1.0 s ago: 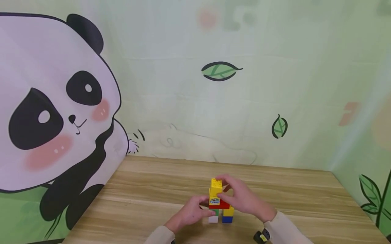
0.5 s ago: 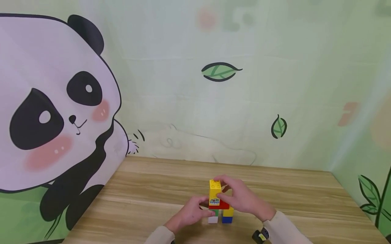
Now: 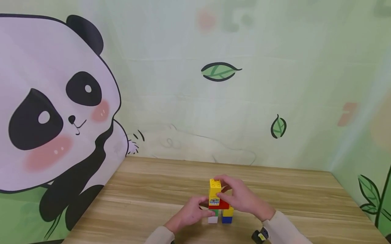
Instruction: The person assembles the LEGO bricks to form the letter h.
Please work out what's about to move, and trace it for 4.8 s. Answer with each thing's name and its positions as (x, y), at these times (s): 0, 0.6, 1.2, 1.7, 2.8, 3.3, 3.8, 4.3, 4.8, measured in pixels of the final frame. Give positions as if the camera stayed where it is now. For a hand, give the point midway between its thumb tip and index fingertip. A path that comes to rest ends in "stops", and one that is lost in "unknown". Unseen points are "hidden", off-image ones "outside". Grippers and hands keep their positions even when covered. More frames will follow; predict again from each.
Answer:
right hand: (210, 182) (211, 182) (210, 182) (210, 182) (210, 183) (213, 181) (220, 192) (220, 202) (223, 204)

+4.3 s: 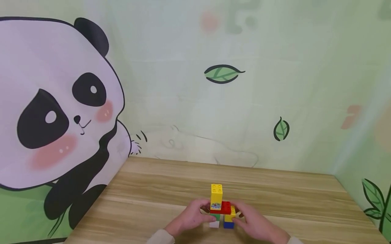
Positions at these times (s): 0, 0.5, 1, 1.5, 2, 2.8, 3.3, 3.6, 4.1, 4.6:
multicolored LEGO h-shaped assembly: (221, 211) (223, 212) (224, 211) (225, 205) (225, 203) stops
plain yellow square LEGO brick: (217, 190) (219, 193) (221, 187) (222, 181) (222, 179) (220, 180) (220, 181) (220, 181) (220, 184) (220, 185)

